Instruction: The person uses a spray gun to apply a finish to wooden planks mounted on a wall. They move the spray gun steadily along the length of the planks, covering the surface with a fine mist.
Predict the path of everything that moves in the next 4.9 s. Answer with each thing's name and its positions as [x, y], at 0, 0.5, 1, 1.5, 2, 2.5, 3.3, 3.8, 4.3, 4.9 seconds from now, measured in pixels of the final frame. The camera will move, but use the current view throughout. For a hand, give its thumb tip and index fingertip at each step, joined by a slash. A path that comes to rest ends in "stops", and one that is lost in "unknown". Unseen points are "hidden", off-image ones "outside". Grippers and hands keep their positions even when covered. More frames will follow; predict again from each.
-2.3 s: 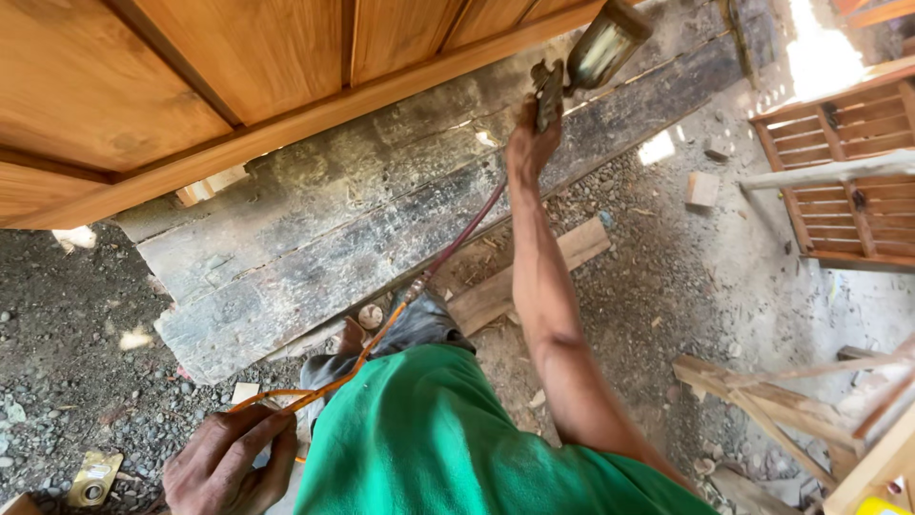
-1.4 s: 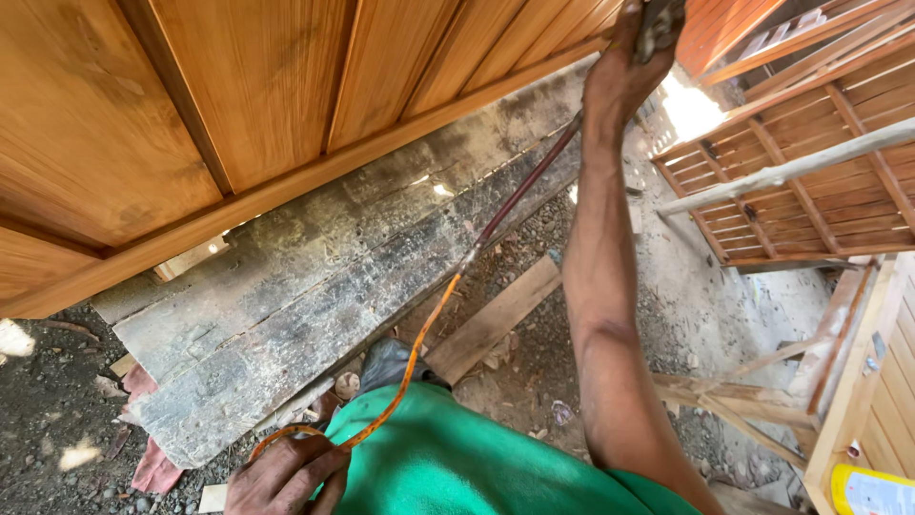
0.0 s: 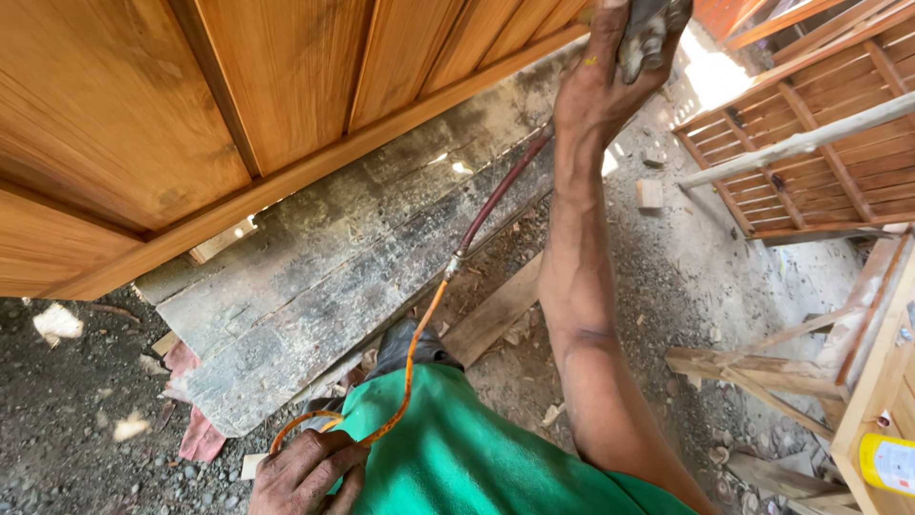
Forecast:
metal spray gun with cup: [650, 29] [526, 108] [462, 137] [524, 85] [635, 152] [704, 134] [483, 121] [444, 165] [404, 204] [377, 209]
orange and red air hose: [443, 286] [409, 341] [386, 371] [394, 341] [384, 307] [350, 323] [225, 396] [224, 428] [224, 463] [228, 474]
left hand: [360, 460]/[359, 447] [349, 490]/[349, 474] [331, 513]/[329, 494] [343, 489]/[340, 475] [388, 442]/[375, 430] [269, 492]/[261, 470] outside outside outside outside
right hand: [613, 17]/outside [496, 127]/[521, 110] [432, 173]/[446, 160] [480, 128]/[499, 109] [686, 125]/[666, 127] [667, 181]/[620, 113] [423, 109]/[455, 78] [402, 146]/[423, 112] [375, 210]/[412, 190] [345, 224]/[359, 217]

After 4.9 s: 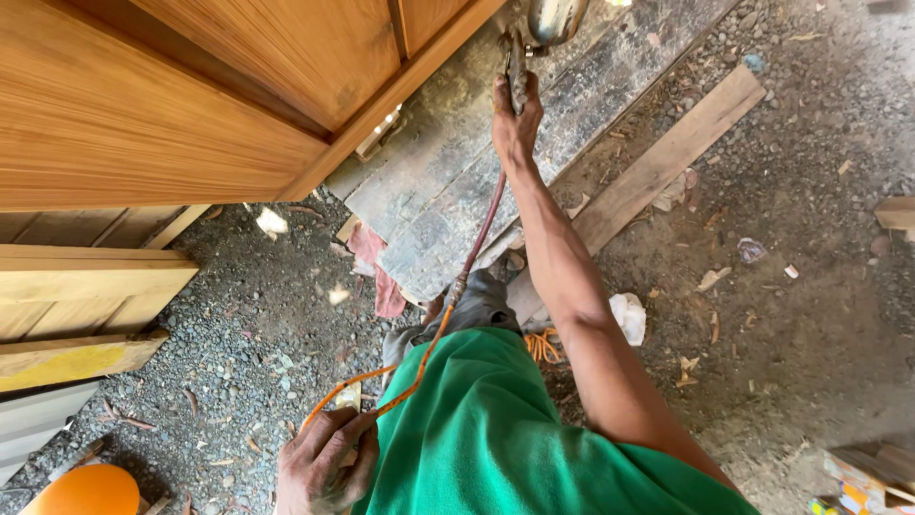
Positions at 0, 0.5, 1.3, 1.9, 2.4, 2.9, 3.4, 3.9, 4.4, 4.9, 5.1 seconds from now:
metal spray gun with cup: [529, 46] [562, 127] [469, 121] [574, 13] [419, 201] [227, 328] [348, 242] [366, 214] [382, 200] [471, 266] [551, 240]
orange and red air hose: [449, 310] [384, 329] [360, 367] [376, 288] [344, 313] [309, 340] [294, 419] [292, 430] [296, 431] [364, 356] [432, 376]
left hand: [371, 430]/[372, 414] [348, 414]/[347, 402] [310, 432]/[302, 417] [325, 424]/[320, 410] [294, 408]/[284, 394] [255, 434]/[250, 425] [233, 473]/[233, 464] [240, 473]/[244, 456] [245, 467]/[247, 453] [332, 331]/[331, 315] [407, 323]/[393, 291]
right hand: [497, 72]/[508, 63] [504, 179]/[514, 145] [431, 178]/[460, 152] [469, 142]/[472, 77] [323, 376]/[322, 231] [125, 491]/[206, 310] [302, 334]/[331, 278] [340, 278]/[362, 247] [361, 250]/[377, 232] [430, 340]/[433, 280] [546, 348]/[530, 269]

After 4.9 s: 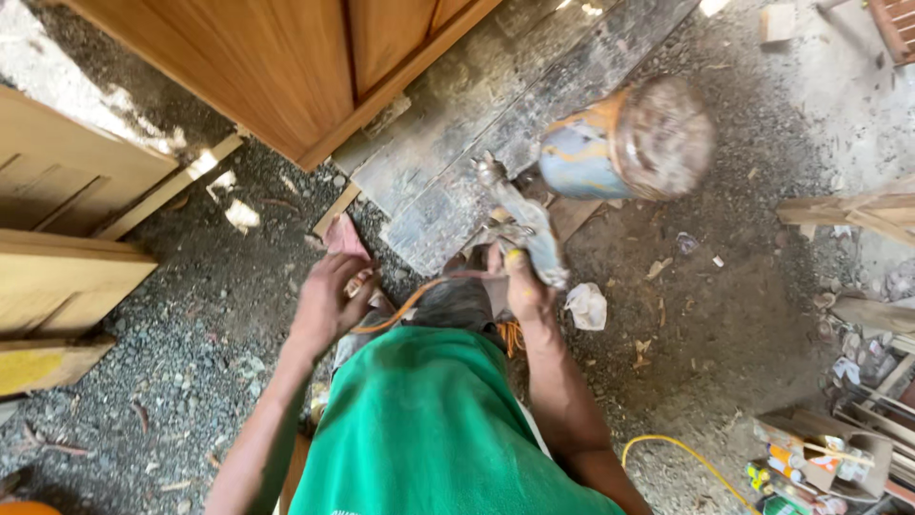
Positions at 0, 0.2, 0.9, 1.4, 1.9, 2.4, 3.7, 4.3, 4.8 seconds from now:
metal spray gun with cup: [558, 179] [642, 143] outside [850, 20] [716, 151] [675, 155] outside [488, 20] [457, 67]
orange and red air hose: [407, 305] [522, 285] [615, 193] [570, 294] [555, 445] [580, 359] [431, 230] [452, 253] [480, 285]
left hand: [375, 280]/[372, 265] [511, 224]/[511, 185] [791, 105]/[760, 40] [687, 195]/[688, 186] [611, 256]/[572, 215] [568, 301]/[504, 236] [430, 354]/[423, 355] [442, 377]/[437, 382] [465, 398]/[455, 403]
right hand: [517, 251]/[512, 201] [638, 241]/[614, 178] outside [831, 146]/[735, 142] [741, 272]/[604, 251] [689, 279]/[607, 229] [551, 105]/[487, 29] [476, 138]/[454, 100] [458, 161]/[452, 148]

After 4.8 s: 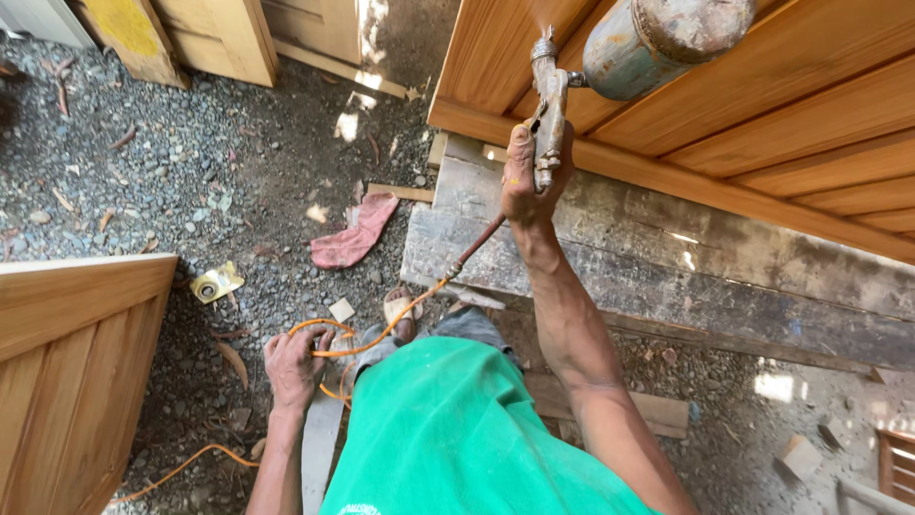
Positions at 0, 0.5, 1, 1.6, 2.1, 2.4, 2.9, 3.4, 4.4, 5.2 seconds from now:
metal spray gun with cup: [579, 79] [557, 113] [547, 140] [545, 155] [638, 100] [710, 48] outside outside [611, 137] [599, 160]
orange and red air hose: [436, 288] [425, 311] [416, 341] [425, 365] [454, 333] [474, 315] [518, 251] [526, 249] [475, 331] [475, 330]
left hand: [331, 337]/[322, 331] [331, 349]/[316, 341] [327, 364]/[313, 361] [335, 370]/[325, 367] [357, 331]/[344, 329] [377, 325]/[361, 322] [394, 326]/[371, 314] [396, 328]/[368, 322] [406, 325]/[384, 318] [411, 317]/[391, 306]
right hand: [524, 130]/[528, 126] [515, 154]/[529, 137] [509, 173]/[513, 180] [511, 188]/[516, 194] [584, 148]/[586, 135] [632, 111]/[624, 113] outside [906, 1]/[817, 31] [570, 181]/[578, 180] [564, 195]/[566, 201]

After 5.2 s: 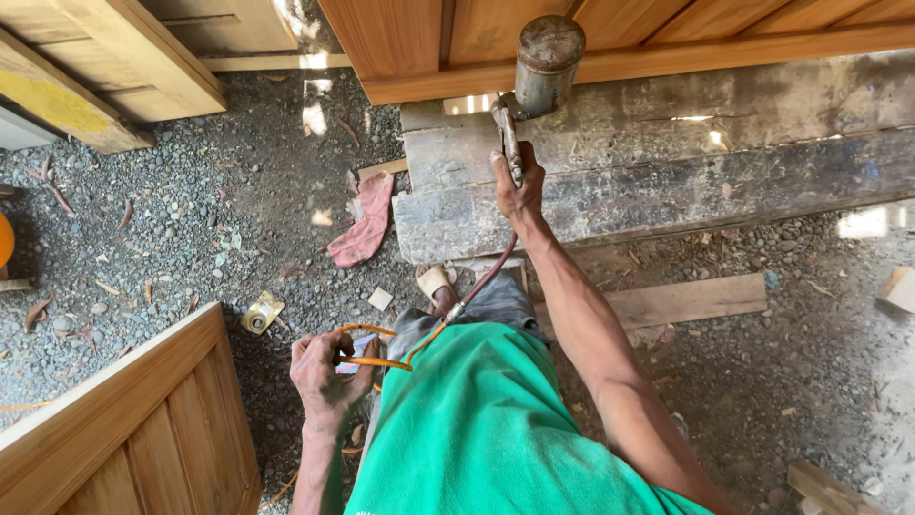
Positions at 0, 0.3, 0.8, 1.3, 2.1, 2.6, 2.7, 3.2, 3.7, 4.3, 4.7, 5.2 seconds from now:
metal spray gun with cup: [522, 103] [537, 87] [569, 47] outside outside [663, 26] [645, 44] [563, 82] [529, 104] [602, 53] [744, 19] [868, 50]
orange and red air hose: [437, 333] [448, 331] [455, 317] [469, 277] [494, 244] [487, 297] [482, 304] [463, 332] [459, 345] [476, 328] [497, 263] [517, 229]
left hand: [375, 343]/[349, 344] [377, 341]/[351, 341] [373, 343]/[348, 343] [379, 344]/[350, 349] [383, 334]/[354, 342] [388, 343]/[359, 348] [387, 343]/[360, 347] [386, 346]/[360, 347] [385, 346]/[360, 350] [391, 338]/[363, 339] stops
right hand: [498, 154]/[504, 157] [506, 139]/[516, 139] [529, 114]/[537, 110] [574, 37]/[584, 17] [733, 1]/outside [605, 104]/[608, 86] [588, 111]/[594, 104] [527, 141]/[537, 138] [507, 150]/[514, 155] [568, 111]/[573, 110] [686, 34]/outside outside

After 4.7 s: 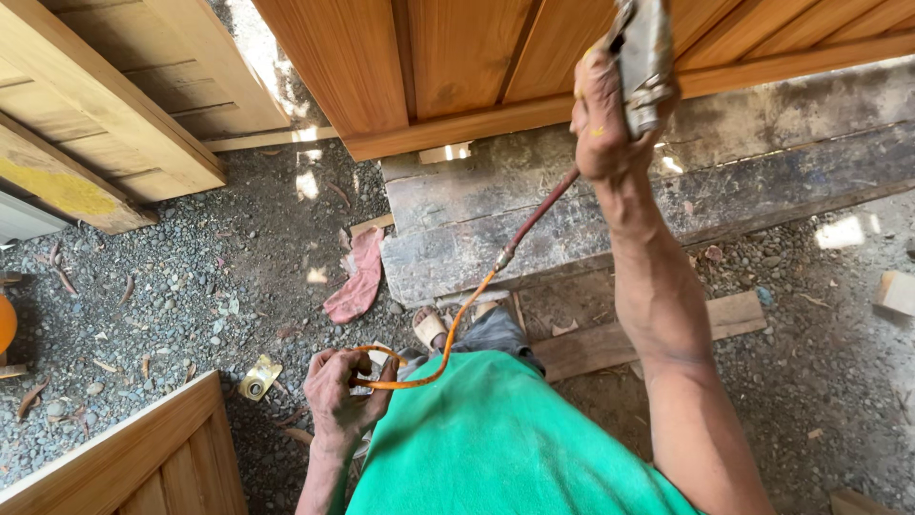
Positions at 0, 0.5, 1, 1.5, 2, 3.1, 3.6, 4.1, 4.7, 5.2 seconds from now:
metal spray gun with cup: [646, 50] [738, 61] [620, 99] [548, 128] [535, 146] [667, 84] [779, 46] [828, 52] [664, 81] [602, 124]
orange and red air hose: [486, 282] [501, 250] [504, 313] [490, 340] [500, 348] [530, 300] [546, 254] [562, 267] [566, 294] [558, 308]
left hand: [393, 363]/[367, 363] [397, 362]/[370, 360] [403, 364]/[373, 365] [407, 364]/[377, 362] [416, 367]/[387, 364] [423, 355]/[395, 344] [426, 352]/[397, 344] [429, 347]/[400, 343] [488, 331]/[464, 325] [501, 333]/[481, 332]
right hand: [605, 65]/[614, 14] [695, 5]/[643, 26] [593, 110]/[585, 107] [534, 160]/[540, 162] [521, 176]/[525, 179] [642, 76]/[638, 85] outside/[724, 32] [806, 4]/[764, 22] [645, 118]/[647, 109] [584, 168]/[588, 166]

